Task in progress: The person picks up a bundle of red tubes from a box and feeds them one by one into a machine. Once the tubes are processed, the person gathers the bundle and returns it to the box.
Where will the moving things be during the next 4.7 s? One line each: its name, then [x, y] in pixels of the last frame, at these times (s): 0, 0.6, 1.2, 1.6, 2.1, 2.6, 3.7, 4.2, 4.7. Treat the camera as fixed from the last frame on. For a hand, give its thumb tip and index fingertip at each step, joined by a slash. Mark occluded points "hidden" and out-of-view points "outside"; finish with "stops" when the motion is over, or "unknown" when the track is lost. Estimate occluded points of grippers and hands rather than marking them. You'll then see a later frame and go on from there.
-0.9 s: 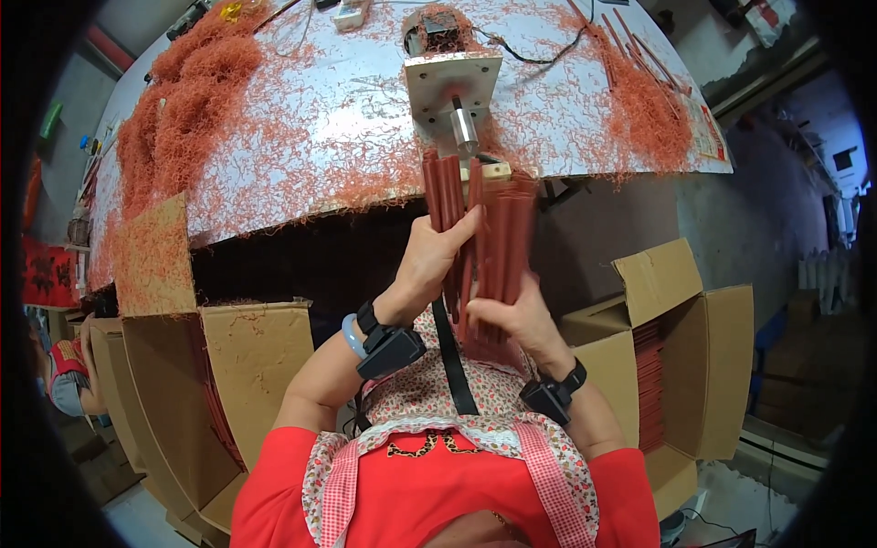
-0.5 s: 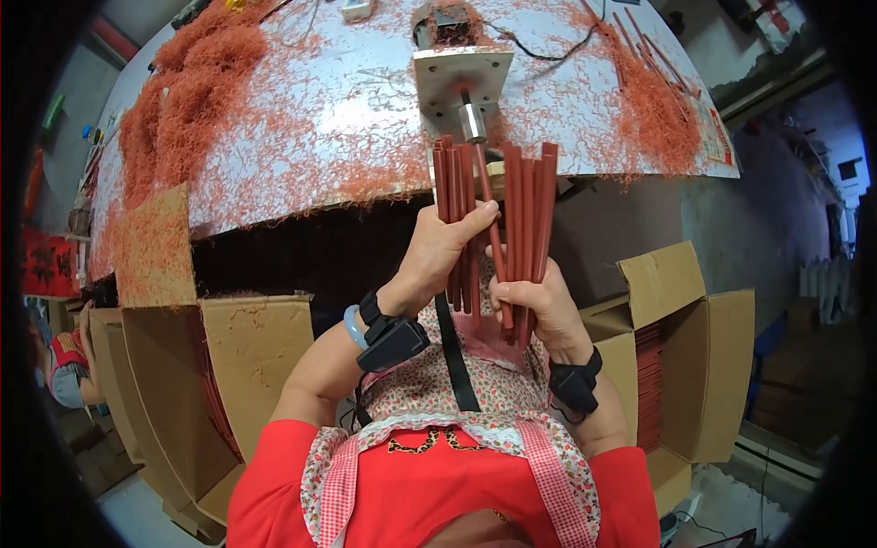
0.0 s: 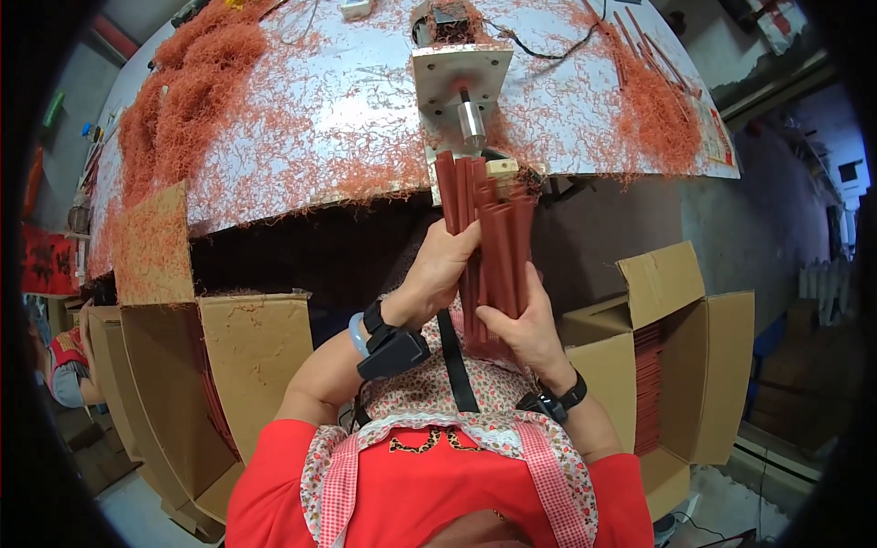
bundle of red tubes: [506, 267] [527, 261] [510, 261] [533, 246] [521, 251] [531, 269] [528, 256] [542, 265] [539, 307]
bundle of red tubes: [462, 230] [457, 247] [462, 228] [461, 228] [461, 224] [464, 246] [468, 225] [493, 239] hidden
left hand: [489, 216]/[500, 224] [495, 225]/[498, 230] [493, 211]/[502, 228] [486, 203]/[496, 215] [493, 209]/[503, 217] [496, 216]/[509, 226] [488, 192]/[501, 213] [497, 217]/[511, 237] [493, 208]/[503, 210]
right hand: [485, 306]/[500, 262] [495, 300]/[502, 258] [475, 316]/[484, 267] [499, 292]/[501, 245] [496, 310]/[497, 264] [497, 327]/[503, 284] [505, 308]/[505, 265] [506, 327]/[506, 296] [523, 353]/[537, 313]

